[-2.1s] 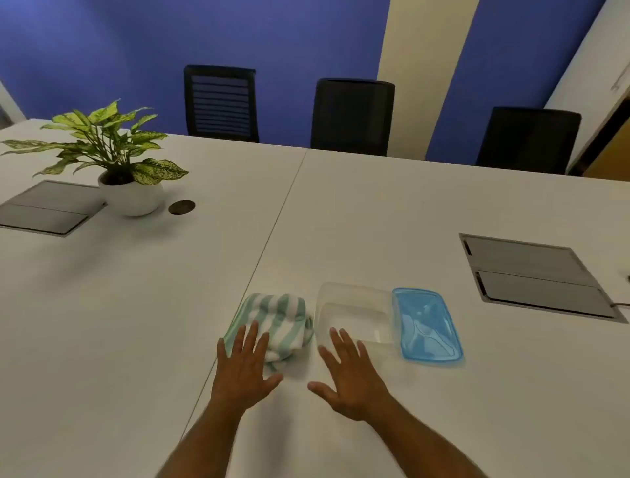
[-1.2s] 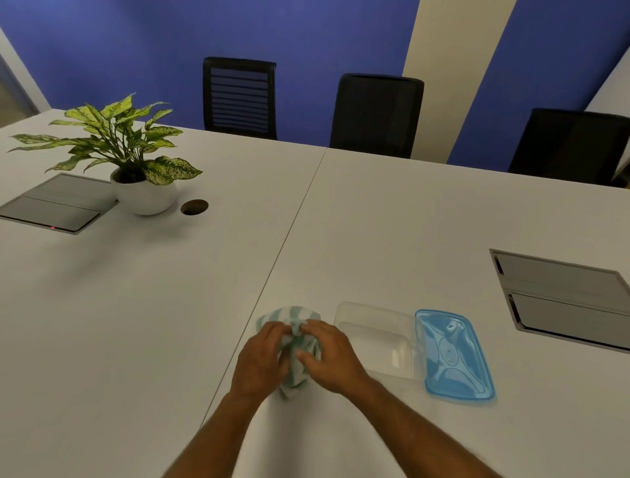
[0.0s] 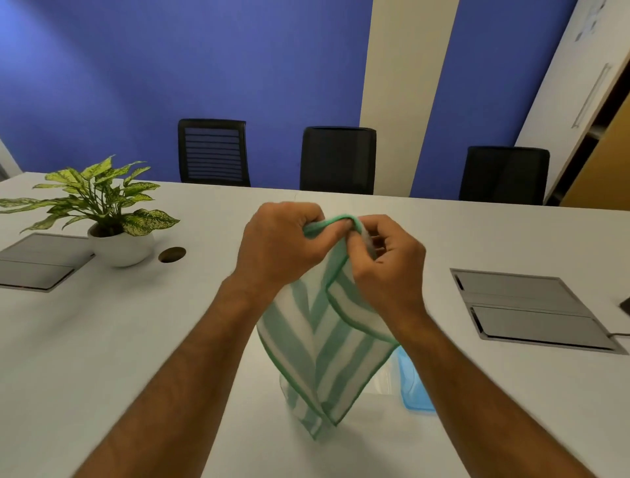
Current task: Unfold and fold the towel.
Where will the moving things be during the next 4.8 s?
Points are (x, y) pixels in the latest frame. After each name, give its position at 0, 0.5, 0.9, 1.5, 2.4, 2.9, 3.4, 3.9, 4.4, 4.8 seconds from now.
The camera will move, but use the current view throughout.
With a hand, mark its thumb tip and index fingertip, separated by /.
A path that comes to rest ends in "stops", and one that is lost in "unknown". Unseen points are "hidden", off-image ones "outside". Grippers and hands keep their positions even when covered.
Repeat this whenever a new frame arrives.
green and white striped towel: (325, 330) (324, 327) (334, 290) (442, 315) (382, 283) (365, 282) (349, 277) (353, 276) (347, 270) (360, 333)
left hand: (347, 220)/(321, 235) (369, 200)/(326, 220) (337, 177)/(299, 195) (382, 166)/(361, 165) (373, 145)/(368, 159) (287, 137)/(284, 149) (223, 160)/(223, 170) (219, 177)/(213, 182) (219, 196)/(206, 200) (296, 201)/(304, 194)
right hand: (350, 231)/(351, 228) (378, 211)/(373, 207) (434, 221)/(427, 236) (413, 146)/(407, 165) (406, 180)/(402, 186) (430, 228)/(428, 238) (463, 255)/(473, 263) (490, 239)/(489, 239) (502, 242)/(495, 241) (433, 251)/(423, 248)

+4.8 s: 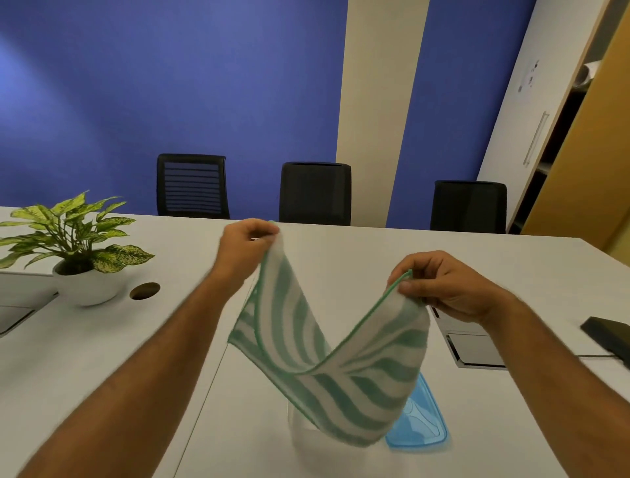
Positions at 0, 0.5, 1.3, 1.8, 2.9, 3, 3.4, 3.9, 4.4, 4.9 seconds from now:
green and white striped towel: (335, 370) (354, 329) (354, 339) (374, 319) (357, 319) (356, 315) (357, 300) (342, 314) (349, 298) (354, 318)
left hand: (271, 239)/(278, 233) (358, 250)/(370, 242) (369, 263)/(373, 244) (312, 292)/(324, 292) (308, 232)/(299, 227) (304, 233)/(294, 225) (295, 231)/(289, 215) (293, 240)/(285, 236) (294, 253)/(298, 251) (315, 257)/(315, 241)
right hand: (398, 286)/(390, 284) (378, 244)/(381, 237) (380, 248)/(377, 239) (415, 232)/(416, 227) (449, 264)/(451, 261) (444, 269)/(445, 264) (442, 267)/(429, 258) (420, 272)/(422, 259) (424, 260)/(421, 253) (430, 253)/(412, 263)

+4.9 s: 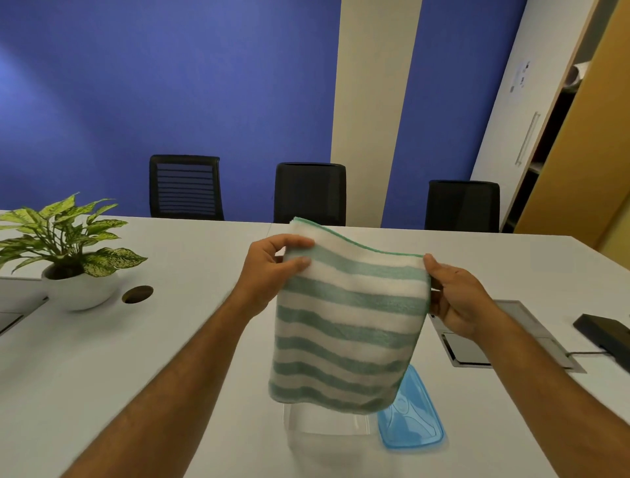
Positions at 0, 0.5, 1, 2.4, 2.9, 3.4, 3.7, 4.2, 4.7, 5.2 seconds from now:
green and white striped towel: (349, 320) (347, 314) (347, 341) (347, 324) (317, 353) (346, 359) (333, 341) (332, 351) (334, 346) (338, 324)
left hand: (309, 259)/(309, 243) (315, 269)/(312, 249) (302, 307)/(303, 273) (299, 281)/(295, 279) (350, 298)/(351, 296) (315, 328)/(308, 295) (318, 306)/(316, 297) (320, 318)/(306, 309) (316, 314)/(299, 300) (316, 262)/(304, 247)
right hand: (424, 254)/(407, 264) (417, 285)/(401, 286) (411, 310)/(399, 297) (413, 307)/(409, 308) (355, 335)/(364, 286) (357, 314)/(360, 305) (363, 313)/(367, 278) (373, 311)/(377, 304) (380, 311)/(390, 300) (365, 329)/(353, 308)

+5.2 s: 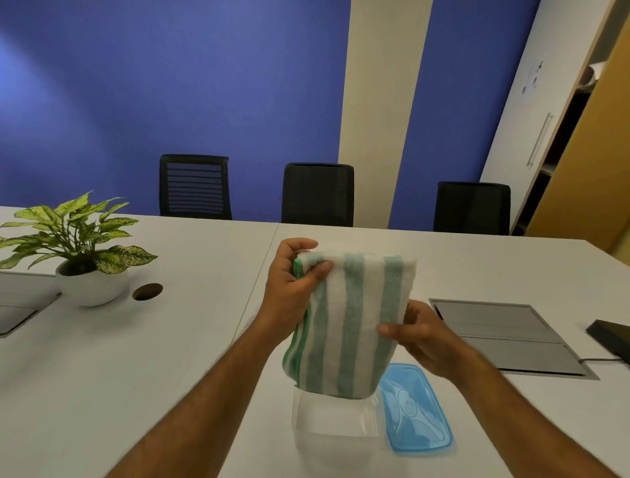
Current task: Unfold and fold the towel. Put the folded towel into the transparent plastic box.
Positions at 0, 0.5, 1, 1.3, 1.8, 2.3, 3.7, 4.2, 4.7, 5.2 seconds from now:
green and white striped towel: (349, 325) (352, 343) (351, 335) (356, 327) (359, 339) (360, 342) (341, 385) (337, 394) (336, 402) (338, 400)
left hand: (328, 263)/(316, 247) (303, 251)/(332, 277) (334, 320)/(335, 303) (328, 318)/(333, 298) (307, 317)/(324, 315) (329, 327)/(328, 317) (316, 400)/(322, 364) (313, 408)/(322, 380) (316, 415)/(317, 386) (315, 409)/(317, 390)
right hand: (377, 331)/(364, 309) (373, 335)/(354, 314) (384, 320)/(373, 306) (396, 320)/(385, 306) (409, 325)/(400, 324) (393, 333)/(393, 323) (374, 405)/(360, 373) (367, 412)/(350, 384) (367, 419)/(356, 401) (370, 413)/(359, 397)

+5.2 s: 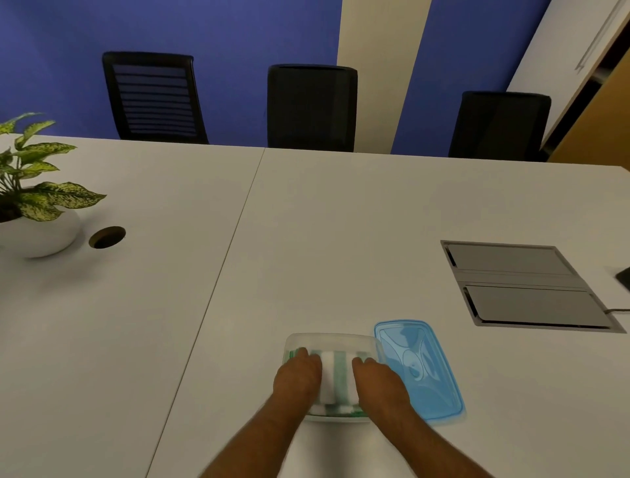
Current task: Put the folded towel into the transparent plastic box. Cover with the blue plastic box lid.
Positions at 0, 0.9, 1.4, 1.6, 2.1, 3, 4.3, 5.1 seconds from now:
blue plastic box lid: (419, 370) (413, 370) (438, 382) (446, 361) (392, 327) (345, 370) (335, 377) (334, 379)
left hand: (309, 384)/(310, 360) (448, 354)/(395, 350) (458, 359)/(409, 358) (458, 346)/(414, 344) (341, 280)/(374, 303) (323, 353)/(303, 334) (310, 356)/(298, 342) (309, 349)/(290, 352)
right hand: (373, 386)/(360, 366) (462, 398)/(461, 392) (492, 417)/(486, 407) (487, 394)/(494, 385) (448, 362)/(445, 345) (386, 361)/(390, 348) (369, 367)/(368, 362) (367, 368)/(379, 366)

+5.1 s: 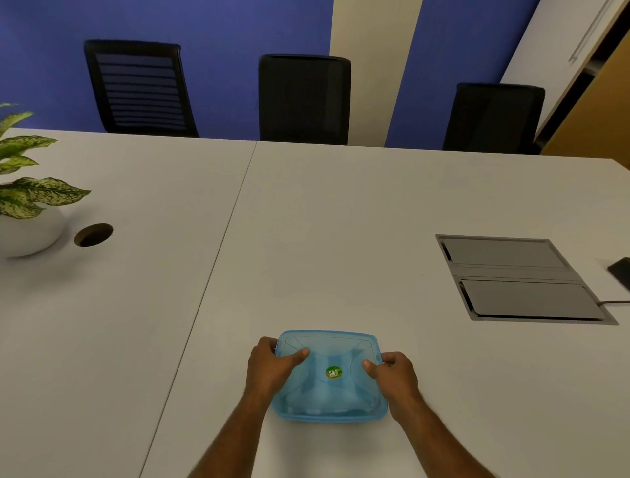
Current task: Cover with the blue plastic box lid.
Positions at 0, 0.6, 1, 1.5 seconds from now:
left hand: (305, 347)/(285, 351) (281, 331)/(277, 350) (307, 361)/(286, 345) (303, 408)/(292, 361)
right hand: (363, 365)/(375, 362) (365, 365)/(376, 363) (364, 363)/(378, 362) (366, 402)/(376, 359)

